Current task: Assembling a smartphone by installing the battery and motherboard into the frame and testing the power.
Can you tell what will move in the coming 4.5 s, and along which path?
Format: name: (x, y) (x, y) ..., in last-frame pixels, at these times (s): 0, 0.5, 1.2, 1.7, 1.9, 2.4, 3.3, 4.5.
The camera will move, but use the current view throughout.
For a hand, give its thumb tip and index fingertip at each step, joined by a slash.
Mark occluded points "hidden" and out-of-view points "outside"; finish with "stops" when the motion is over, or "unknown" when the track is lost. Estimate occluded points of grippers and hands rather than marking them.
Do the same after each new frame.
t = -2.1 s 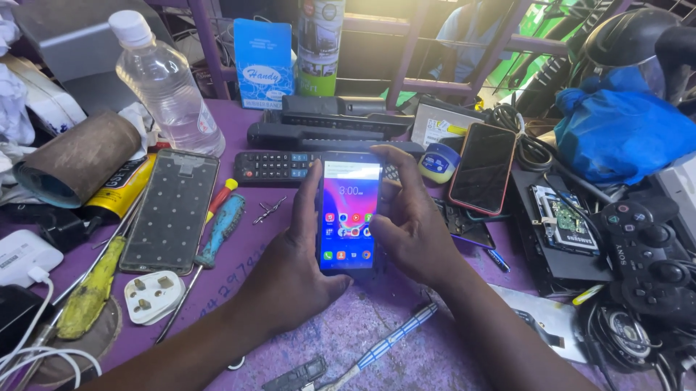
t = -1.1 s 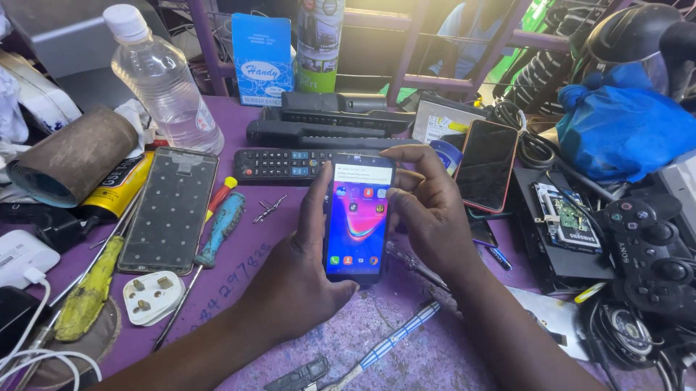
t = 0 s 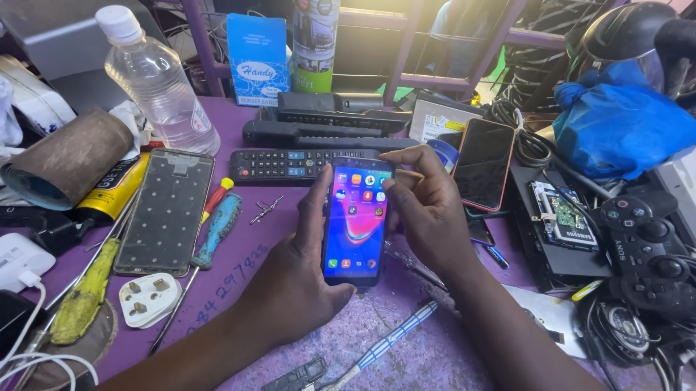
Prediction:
black smartphone with exposed red battery: (357, 222) (355, 222) (349, 214) (349, 214) (346, 211) stops
left hand: (357, 294)/(325, 167) (353, 292)/(324, 168) (354, 285)/(313, 157) (354, 283)/(313, 157) (351, 281)/(308, 154) stops
right hand: (386, 180)/(384, 167) (396, 184)/(381, 170) (380, 203)/(367, 149) (379, 206)/(368, 149) (375, 212)/(366, 139) (350, 229)/(371, 131) (363, 202)/(366, 136) (349, 229)/(368, 133)

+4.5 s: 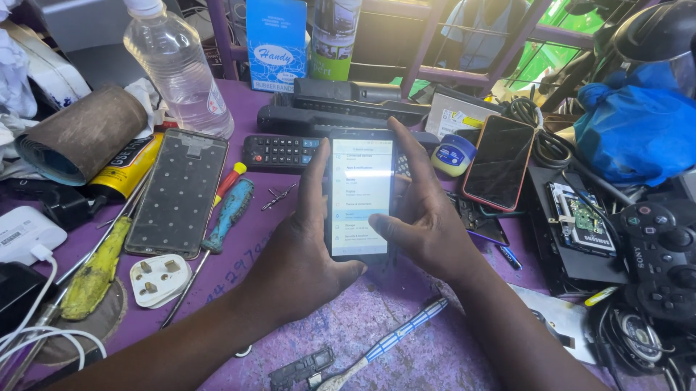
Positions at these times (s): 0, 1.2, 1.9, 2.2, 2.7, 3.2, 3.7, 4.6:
black smartphone with exposed red battery: (361, 197) (360, 196) (358, 190) (350, 181) (350, 181) (352, 184) (356, 187) (355, 190)
left hand: (366, 268)/(323, 139) (364, 270)/(321, 141) (363, 265)/(319, 132) (362, 257)/(308, 127) (365, 258)/(307, 126) (361, 257)/(311, 129) (365, 263)/(315, 134) (364, 265)/(315, 135)
right hand: (368, 219)/(390, 122) (379, 227)/(390, 121) (372, 229)/(393, 119) (363, 237)/(379, 122) (362, 238)/(379, 123) (366, 233)/(384, 122) (361, 219)/(388, 124) (367, 223)/(386, 124)

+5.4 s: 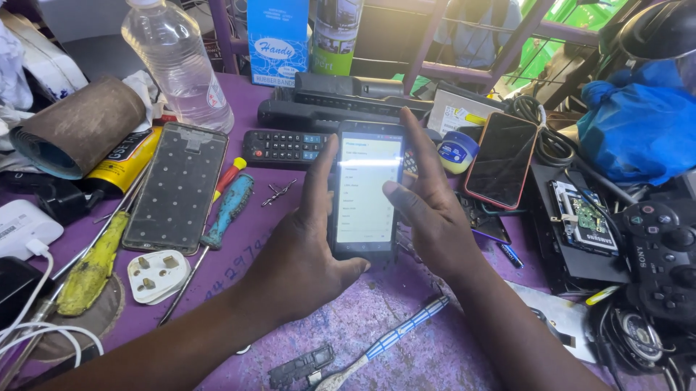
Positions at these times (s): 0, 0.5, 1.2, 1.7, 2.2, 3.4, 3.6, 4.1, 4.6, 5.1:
black smartphone with exposed red battery: (367, 191) (366, 193) (367, 192) (366, 194) (366, 194) (357, 204) (353, 205) (336, 201) (336, 194) (333, 185)
left hand: (369, 266)/(330, 134) (370, 268)/(331, 136) (370, 267)/(330, 136) (370, 268)/(330, 136) (372, 268)/(330, 137) (366, 235)/(337, 159) (370, 221)/(353, 163) (326, 204)/(367, 202) (334, 202)/(354, 166) (355, 209)/(325, 148)
right hand: (388, 185)/(403, 113) (397, 194)/(400, 114) (407, 194)/(398, 115) (407, 196)/(398, 115) (406, 198)/(395, 117) (392, 187)/(388, 123) (386, 187)/(380, 126) (392, 183)/(394, 123) (377, 195)/(368, 149) (376, 191)/(355, 195)

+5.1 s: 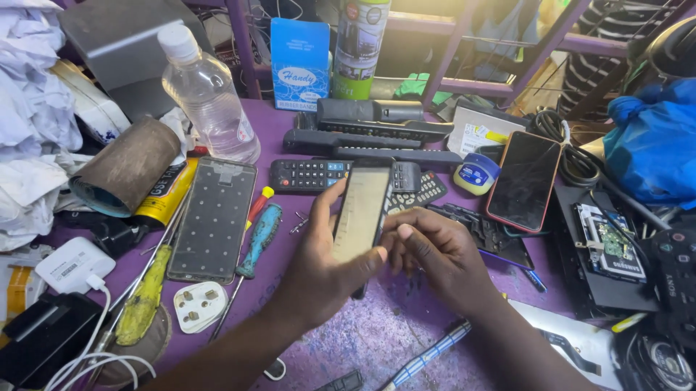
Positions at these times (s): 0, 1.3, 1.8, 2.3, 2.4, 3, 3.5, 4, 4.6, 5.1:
black smartphone with exposed red battery: (360, 223) (381, 221) (380, 220) (381, 221) (381, 221) (380, 222) (380, 221) (355, 228) (358, 225) (360, 224)
left hand: (383, 252)/(350, 182) (388, 286)/(348, 176) (385, 267)/(355, 176) (371, 269)/(358, 174) (373, 267)/(358, 175) (374, 263)/(357, 177) (368, 272)/(355, 174) (364, 255)/(372, 213) (360, 236)/(394, 221) (366, 240)/(379, 212)
right hand: (401, 229)/(380, 229) (406, 230)/(397, 235) (406, 231)/(403, 236) (408, 230)/(407, 236) (408, 229)/(405, 236) (408, 230)/(404, 238) (408, 228)/(404, 236) (408, 237)/(383, 232) (389, 299)/(373, 274) (385, 283)/(389, 278)

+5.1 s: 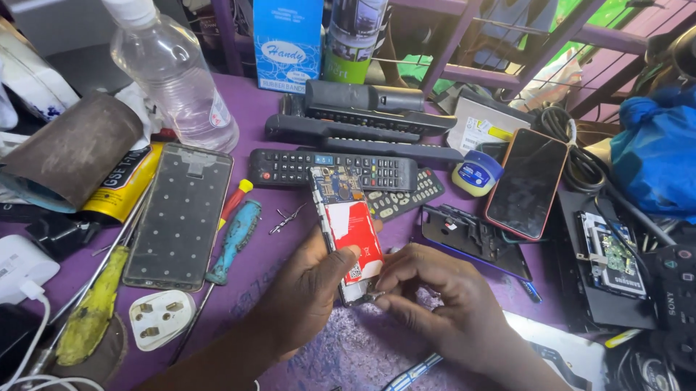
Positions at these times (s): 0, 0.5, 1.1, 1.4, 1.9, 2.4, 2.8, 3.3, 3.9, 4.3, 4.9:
black smartphone with exposed red battery: (349, 231) (344, 231) (345, 232) (347, 234) (346, 231) (354, 224) (359, 225) (360, 226) (366, 229) stops
left hand: (355, 251)/(370, 215) (355, 249)/(370, 212) (355, 251)/(365, 211) (357, 251)/(365, 209) (355, 252)/(359, 201) (358, 293)/(376, 207) (360, 293)/(378, 212) (359, 291)/(378, 211) (366, 292)/(383, 204) (357, 300)/(388, 215) (374, 299)/(391, 210)
right hand: (375, 303)/(380, 297) (365, 295)/(380, 294) (374, 302)/(363, 292) (370, 300)/(363, 291) (367, 304)/(363, 293) (373, 300)/(364, 286) (377, 299)/(372, 280) (378, 299)/(369, 281) (366, 300)/(375, 296) (369, 300)/(378, 298) (367, 301)/(378, 303)

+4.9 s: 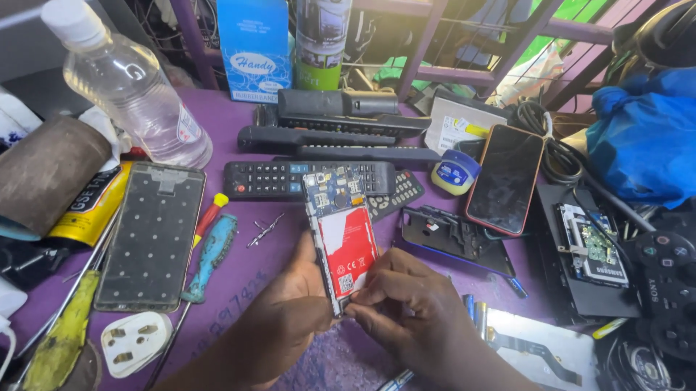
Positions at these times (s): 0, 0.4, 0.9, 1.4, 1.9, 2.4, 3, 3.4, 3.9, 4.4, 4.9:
black smartphone with exposed red battery: (344, 241) (340, 240) (340, 238) (337, 236) (337, 235) (337, 238) (338, 246) (333, 237) (338, 249) (357, 256) (357, 263)
left hand: (349, 309)/(364, 215) (342, 317)/(366, 218) (339, 307)/(365, 227) (332, 316)/(357, 236) (343, 310)/(352, 216) (360, 300)/(355, 218) (365, 305)/(357, 232) (363, 286)/(348, 220) (362, 306)/(353, 230) (357, 320)/(368, 235) (319, 283)/(318, 214)
right hand: (346, 310)/(357, 311) (346, 309)/(352, 309) (351, 303)/(351, 298) (353, 302)/(361, 300) (371, 286)/(358, 281) (370, 290)/(359, 290) (364, 304)/(368, 298) (366, 315)/(366, 301) (377, 307)/(366, 287) (382, 258)/(384, 268) (374, 266)/(378, 277)

